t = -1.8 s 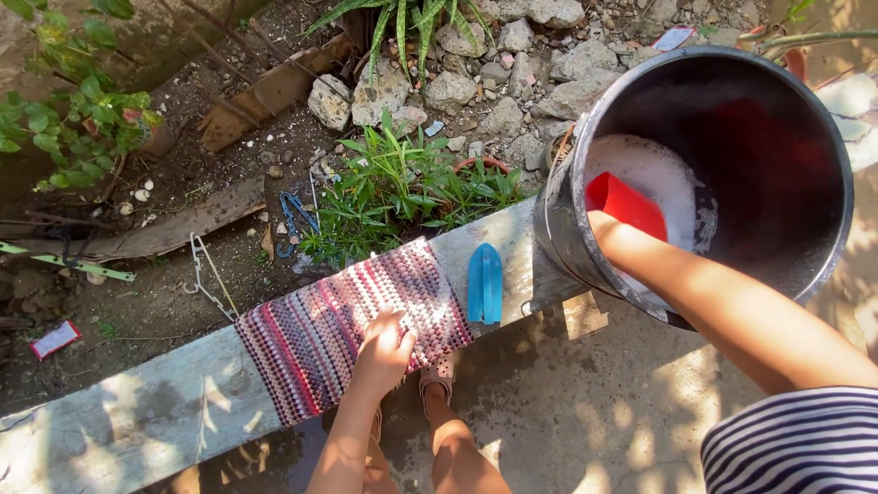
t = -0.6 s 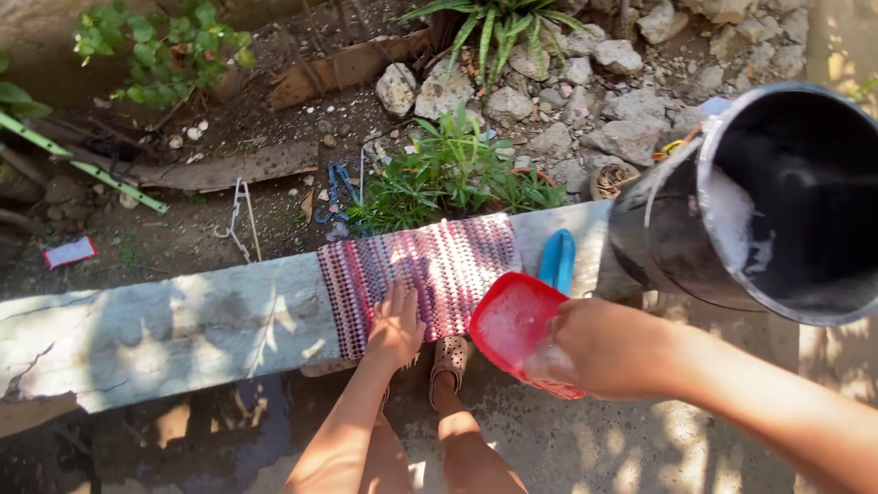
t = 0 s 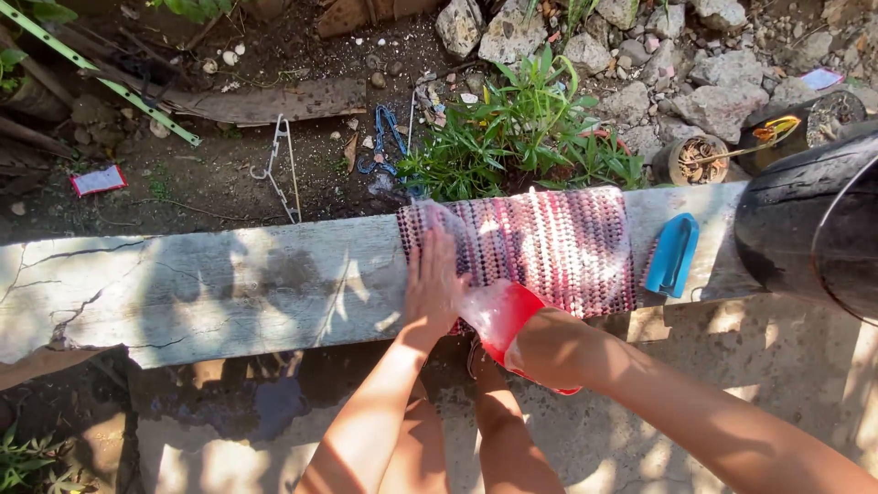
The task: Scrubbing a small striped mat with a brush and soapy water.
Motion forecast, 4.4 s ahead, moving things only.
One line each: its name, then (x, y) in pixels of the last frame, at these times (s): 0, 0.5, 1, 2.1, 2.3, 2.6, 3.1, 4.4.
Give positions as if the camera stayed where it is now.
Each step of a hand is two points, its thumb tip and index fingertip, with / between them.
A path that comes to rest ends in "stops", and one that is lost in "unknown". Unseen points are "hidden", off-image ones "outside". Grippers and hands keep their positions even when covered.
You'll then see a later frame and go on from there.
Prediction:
red plastic water dipper: (513, 327) (598, 347) (629, 363) (302, 250) stops
blue scrub brush: (671, 257) (671, 257) (671, 257) (671, 257) (671, 257) (670, 226) (430, 251) (481, 198)
left hand: (466, 272)/(446, 234) (529, 284)/(521, 248) (570, 293)/(580, 244) (443, 281)/(409, 240) (467, 252)/(433, 214) (513, 291)/(520, 251) (407, 283)/(391, 247) (412, 287)/(395, 251)
right hand: (537, 361)/(532, 369) (581, 353)/(577, 356) (592, 351)/(594, 352) (342, 297)/(327, 271) (574, 225)/(615, 195) (634, 242)/(692, 216) (431, 275)/(442, 230) (472, 222)/(490, 182)

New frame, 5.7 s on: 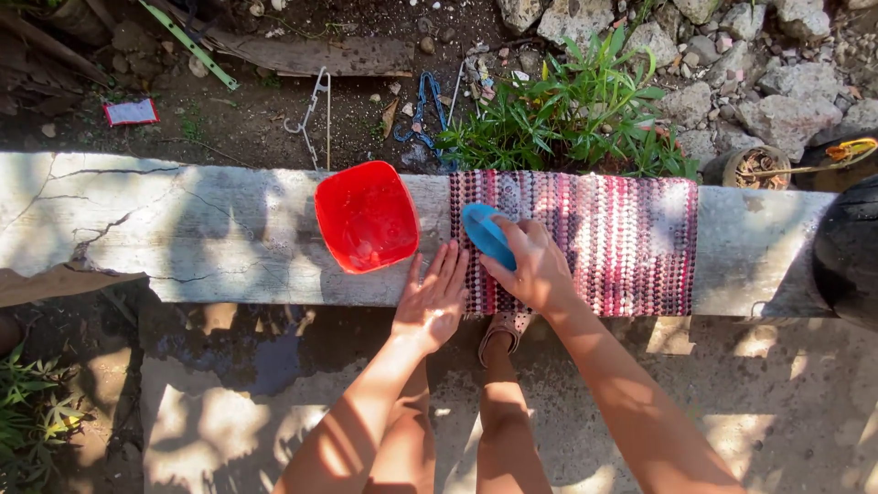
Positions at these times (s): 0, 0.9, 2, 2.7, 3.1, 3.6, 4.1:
blue scrub brush: (488, 236) (614, 277) (769, 254) (747, 271) stops
pink striped woven mat: (573, 244) (573, 244) (573, 244) (575, 252) (586, 238) (565, 245) (555, 256)
left hand: (462, 290)/(457, 249) (454, 288)/(454, 247) (471, 296)/(453, 258) (490, 250)/(484, 249) (498, 180)/(495, 169) (511, 206)/(486, 168) (505, 265)/(492, 227)
right hand: (483, 260)/(500, 215) (595, 295)/(626, 262) (718, 267)/(787, 240) (686, 254)/(694, 250) (700, 187)/(712, 178) (600, 207)/(622, 181) (597, 242)/(625, 205)

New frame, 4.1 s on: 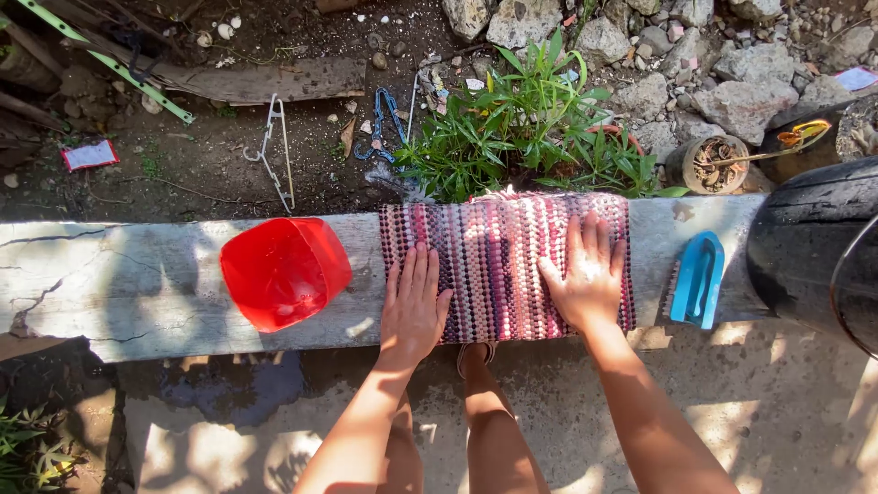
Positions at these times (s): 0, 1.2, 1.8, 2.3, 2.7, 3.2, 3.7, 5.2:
red plastic water dipper: (284, 272) (439, 387) (708, 426) outside outside (826, 274) outside (619, 348)
left hand: (447, 291)/(430, 253) (396, 306)/(416, 301) (458, 290)/(455, 257) (554, 328)/(538, 288) (566, 313)/(554, 298) (617, 315)/(595, 302) (598, 340)/(580, 331) (532, 311)/(523, 264)
right hand: (543, 260)/(569, 220) (494, 344)/(481, 344) (828, 488)/(788, 436) outside (874, 298)/(844, 280) (779, 298)/(764, 289) outside (659, 379)/(626, 365)

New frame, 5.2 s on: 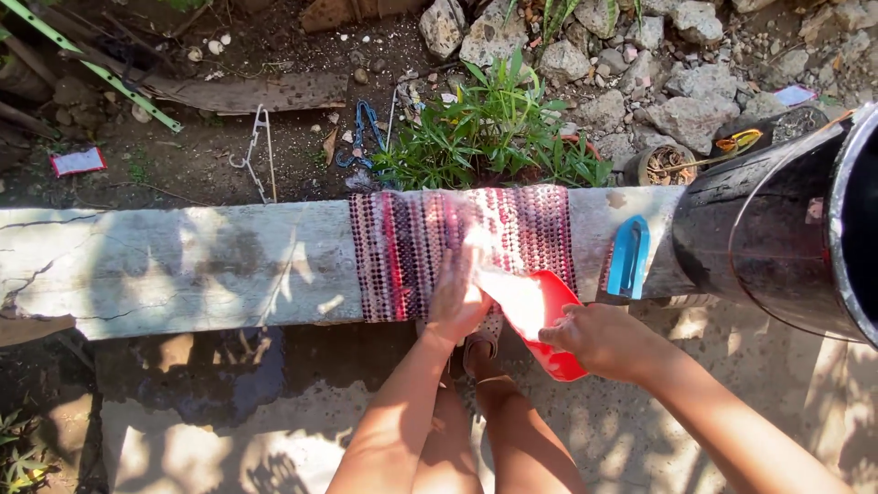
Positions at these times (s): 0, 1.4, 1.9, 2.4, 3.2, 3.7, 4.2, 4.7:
red plastic water dipper: (538, 316) (296, 226) (242, 241) stops
blue scrub brush: (627, 257) (627, 257) (627, 257) (599, 240) (522, 226) (547, 212) (519, 204) (430, 214)
left hand: (471, 290)/(462, 248) (414, 317)/(413, 290) (404, 226)/(379, 191) (394, 276)/(375, 236) (377, 303)/(350, 246) (373, 289)/(354, 242) stops
right hand: (571, 341)/(545, 332) (330, 273)/(308, 262) (372, 248)/(372, 217) (567, 261)/(611, 239) (483, 242)/(521, 223) (515, 227)/(553, 202) (493, 219)/(529, 196) (424, 232)/(446, 200)

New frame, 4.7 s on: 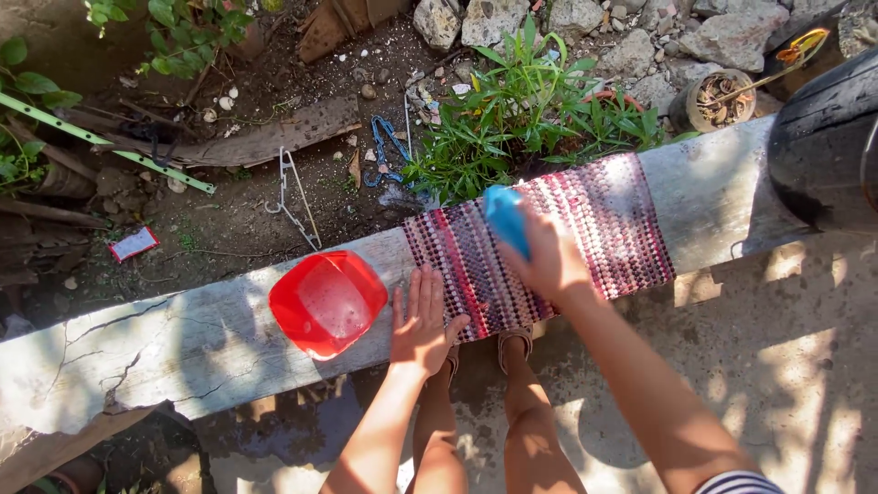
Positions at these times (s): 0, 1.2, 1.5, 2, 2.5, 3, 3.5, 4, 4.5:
blue scrub brush: (508, 222) (564, 303) (642, 262) (756, 257) (510, 342) (485, 347) (441, 288) (421, 278) (637, 209)
left hand: (466, 316)/(434, 272) (468, 318)/(436, 272) (470, 314)/(436, 271) (470, 318)/(433, 281) (468, 335)/(460, 341) (458, 351)/(462, 352) (456, 346)/(454, 349) stops
right hand: (507, 244)/(522, 204) (558, 318)/(583, 282) (603, 281)/(650, 249) (704, 269)/(756, 246) (521, 354)/(499, 312) (504, 349)/(478, 312) (459, 293)/(450, 281) (441, 295)/(433, 248) (604, 227)/(644, 196)

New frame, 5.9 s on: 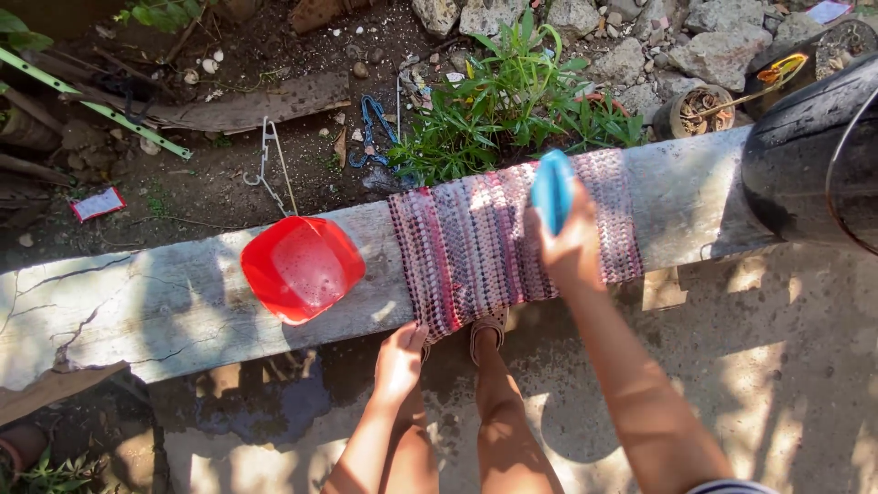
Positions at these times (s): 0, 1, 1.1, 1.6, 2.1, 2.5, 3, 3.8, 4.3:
red plastic water dipper: (302, 269) (302, 269) (302, 269) (302, 269) (302, 269) (302, 269) (302, 269) (324, 271) (370, 334)
blue scrub brush: (553, 192) (605, 259) (636, 246) (546, 207) (634, 223) (518, 240) (705, 199) (701, 219) (701, 219)
left hand: (423, 328)/(419, 327) (449, 277)/(438, 264) (445, 262)/(440, 249) (447, 263)/(419, 220) (447, 278)/(428, 239) (449, 280)/(432, 240) (454, 283)/(438, 244) (343, 360)/(346, 352) (326, 344)/(340, 336)
right hand: (527, 221)/(563, 187) (601, 265)/(615, 261) (622, 254)/(629, 250) (529, 227)/(569, 187) (606, 238)/(646, 204) (517, 261)/(537, 217) (676, 215)/(739, 180) (345, 341)/(309, 306) (379, 386)/(357, 374)

